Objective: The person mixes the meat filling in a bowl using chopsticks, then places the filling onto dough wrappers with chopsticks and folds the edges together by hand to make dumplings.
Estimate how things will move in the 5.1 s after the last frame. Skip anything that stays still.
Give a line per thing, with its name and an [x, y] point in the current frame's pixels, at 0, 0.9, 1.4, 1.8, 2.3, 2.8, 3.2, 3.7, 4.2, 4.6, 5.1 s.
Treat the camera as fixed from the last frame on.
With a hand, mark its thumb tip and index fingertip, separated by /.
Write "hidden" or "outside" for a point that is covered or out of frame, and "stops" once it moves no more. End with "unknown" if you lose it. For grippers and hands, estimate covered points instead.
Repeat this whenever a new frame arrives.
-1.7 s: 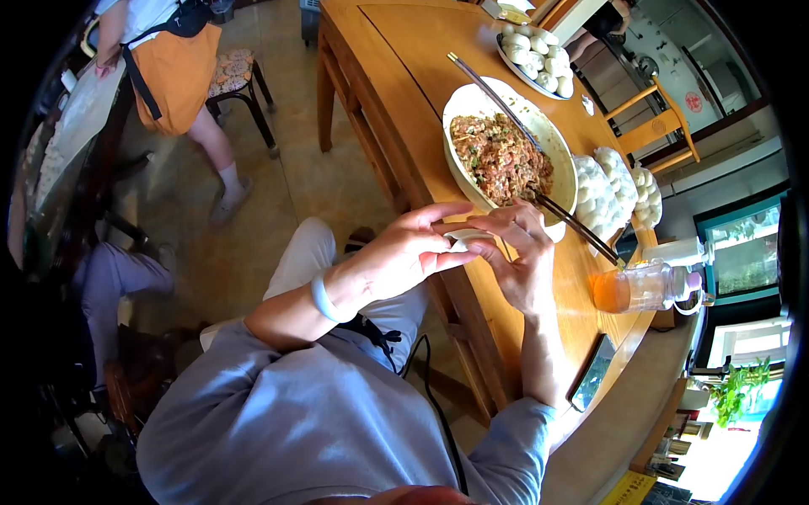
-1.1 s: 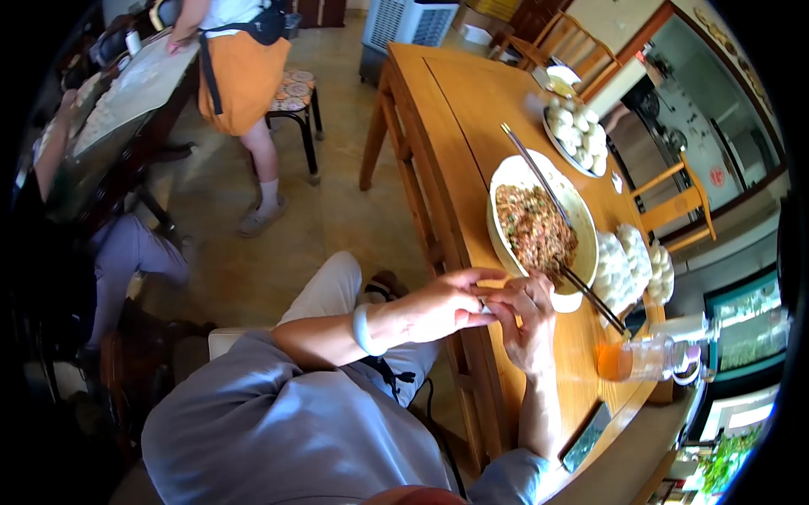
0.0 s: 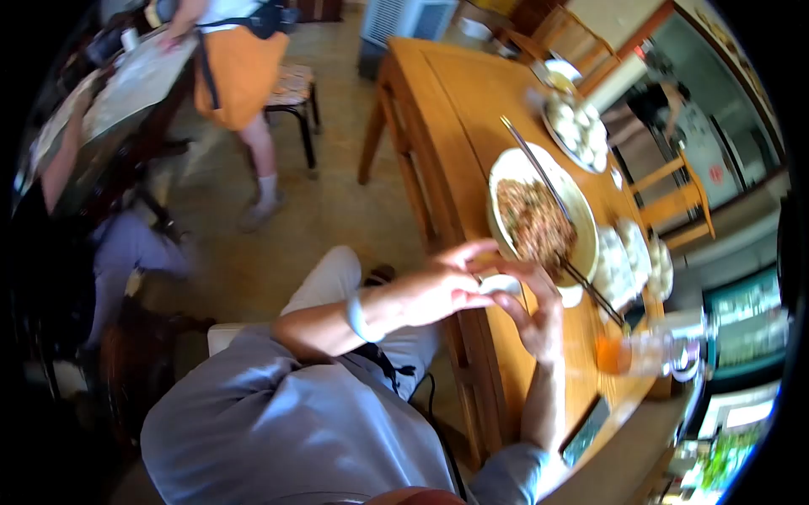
white dumpling: [498, 285] [501, 302] [514, 305] [520, 310] [524, 314] [534, 341] [544, 349] [528, 345] hidden hidden hidden
left hand: [480, 286]/[501, 248] [522, 314]/[524, 251] [535, 313]/[534, 257] [529, 312]/[545, 267] [530, 311]/[553, 280] [521, 340]/[587, 306] [541, 348]/[589, 325] [536, 348]/[572, 326] [517, 349]/[565, 339] [508, 353]/[556, 340] [509, 359]/[558, 343]
right hand: [498, 297]/[504, 271] [516, 304]/[513, 288] [536, 290]/[523, 290] [552, 292]/[535, 285] [557, 298]/[556, 264] [510, 370]/[521, 273] [509, 377]/[514, 298] [522, 347]/[507, 315] [522, 341]/[518, 300] [516, 344]/[512, 307] [504, 323]/[506, 295]

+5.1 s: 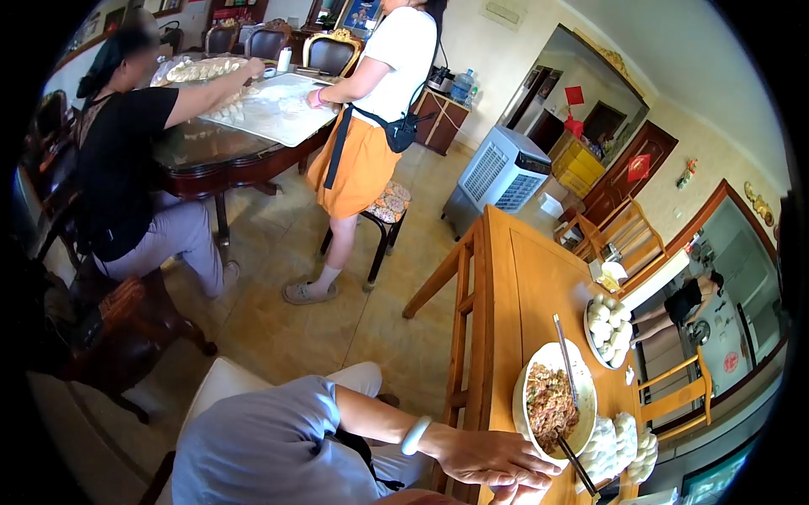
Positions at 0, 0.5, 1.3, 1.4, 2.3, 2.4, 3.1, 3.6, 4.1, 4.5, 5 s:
white dumpling: hidden hidden hidden hidden [531, 457] [537, 454] [536, 447] [535, 446] [544, 446] [528, 462] [500, 470]
left hand: [510, 482]/[544, 483] [503, 488]/[540, 485] [518, 468]/[545, 471] [521, 463]/[550, 466] [524, 480]/[571, 430] [540, 467]/[567, 422] [532, 410]/[551, 430] [529, 405]/[551, 431] [538, 447]/[550, 415] [542, 454]/[556, 446] [517, 452]/[532, 452]
right hand: [509, 462]/[513, 446] [505, 462]/[509, 449] [505, 475]/[511, 465] [510, 473]/[520, 458] [512, 459]/[511, 451] [520, 455]/[522, 442] [530, 443]/[552, 419] [529, 443]/[549, 419] [543, 446]/[547, 431] [549, 456]/[519, 447] [519, 463]/[496, 461]

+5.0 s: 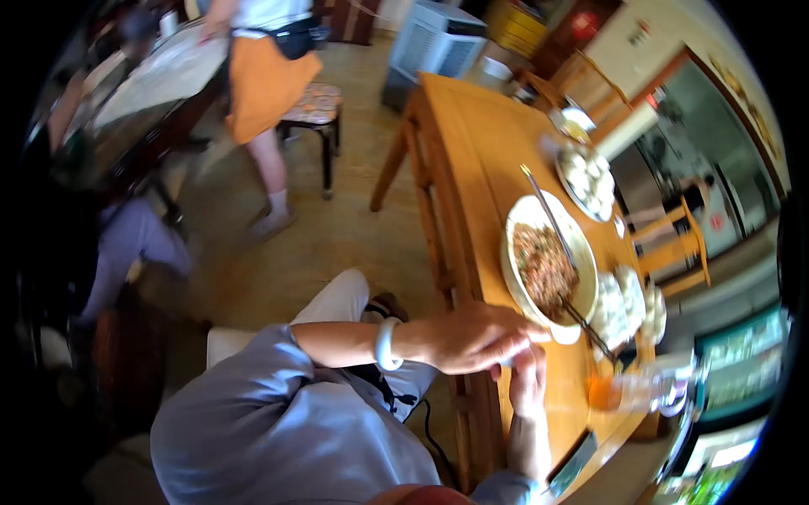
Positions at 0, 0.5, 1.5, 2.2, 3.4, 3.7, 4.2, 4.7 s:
white dumpling: [508, 361] [498, 342] [476, 303] [536, 337] [537, 354] [524, 335] [502, 340] [460, 337]
left hand: [521, 339]/[539, 333] [458, 316]/[493, 303] [481, 276]/[503, 262] [547, 321]/[558, 314] [552, 335]/[562, 323] [528, 320]/[541, 320] [509, 318]/[523, 335] [467, 293]/[477, 314]
right hand: [528, 348]/[501, 349] [472, 322]/[446, 332] [488, 288]/[463, 295] [552, 322]/[526, 325] [553, 345]/[523, 353] [535, 342]/[530, 334] [498, 344]/[506, 328] [478, 337]/[473, 327]

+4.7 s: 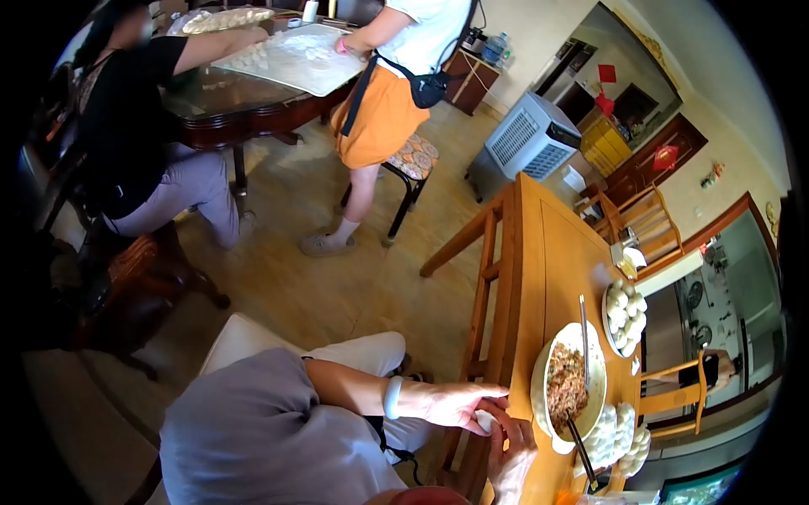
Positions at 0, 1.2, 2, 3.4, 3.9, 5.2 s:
white dumpling: [485, 420] [491, 401] hidden [541, 398] [547, 408] [529, 405]
left hand: [506, 387]/[506, 406] [506, 377]/[503, 401] [508, 375]/[511, 400] [546, 392]/[548, 378] [552, 410]/[566, 395] [536, 362]/[546, 391]
right hand: [500, 425]/[499, 416] [489, 402]/[499, 382] [494, 406]/[498, 385] [534, 405]/[538, 396] [552, 412]/[545, 393] [533, 416]/[542, 405]

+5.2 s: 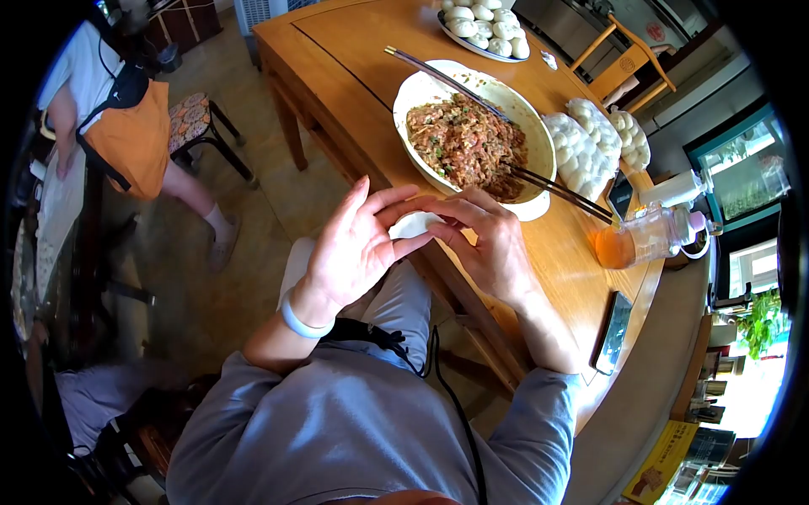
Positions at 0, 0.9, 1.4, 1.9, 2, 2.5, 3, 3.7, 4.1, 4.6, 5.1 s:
white dumpling: [415, 226] [416, 224] [432, 264] [424, 259] [422, 258] [422, 257] [427, 245] [415, 231] [418, 229] [432, 239] [431, 236]
left hand: [361, 178]/[421, 188] [368, 178]/[430, 196] [404, 199]/[446, 216] [399, 193]/[437, 203] [400, 193]/[438, 204] [402, 194]/[443, 203] [384, 186]/[432, 195] [437, 259]/[414, 179] [424, 231]/[429, 193] stops
right hand: [437, 230]/[433, 209] [423, 250]/[433, 180] [415, 271]/[411, 207] [419, 251]/[411, 208] [419, 250]/[407, 207] [429, 245]/[403, 205] [408, 267]/[437, 174] [413, 242]/[421, 210] [428, 232]/[402, 218] [430, 250]/[408, 212] [428, 247]/[409, 210]

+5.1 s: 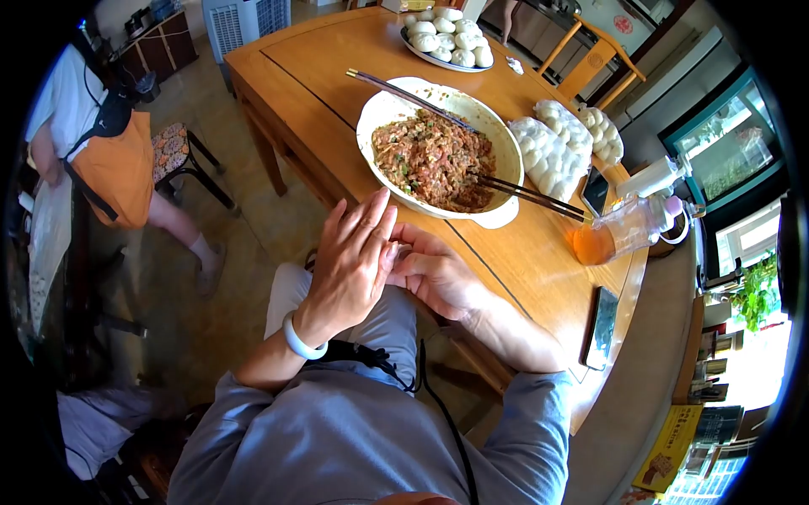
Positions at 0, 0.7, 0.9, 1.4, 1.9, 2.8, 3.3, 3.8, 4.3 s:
white dumpling: [397, 251] [378, 244] [376, 245] [385, 269] [375, 271] [361, 282] [354, 288] [341, 299] [186, 274]
left hand: [392, 246]/[389, 206] [341, 216]/[394, 222] [338, 214]/[392, 223] [348, 225]/[400, 251] [350, 227]/[394, 245] [342, 228]/[382, 247] [334, 241]/[377, 257] [332, 256]/[364, 270] [313, 256]/[336, 272]
right hand: [395, 262]/[375, 228] [388, 255]/[378, 227] [388, 256]/[383, 227] [378, 274]/[369, 233] [378, 271]/[364, 229] [373, 272]/[360, 246] [355, 288]/[342, 265] [348, 303]/[331, 287] [322, 309]/[301, 292]

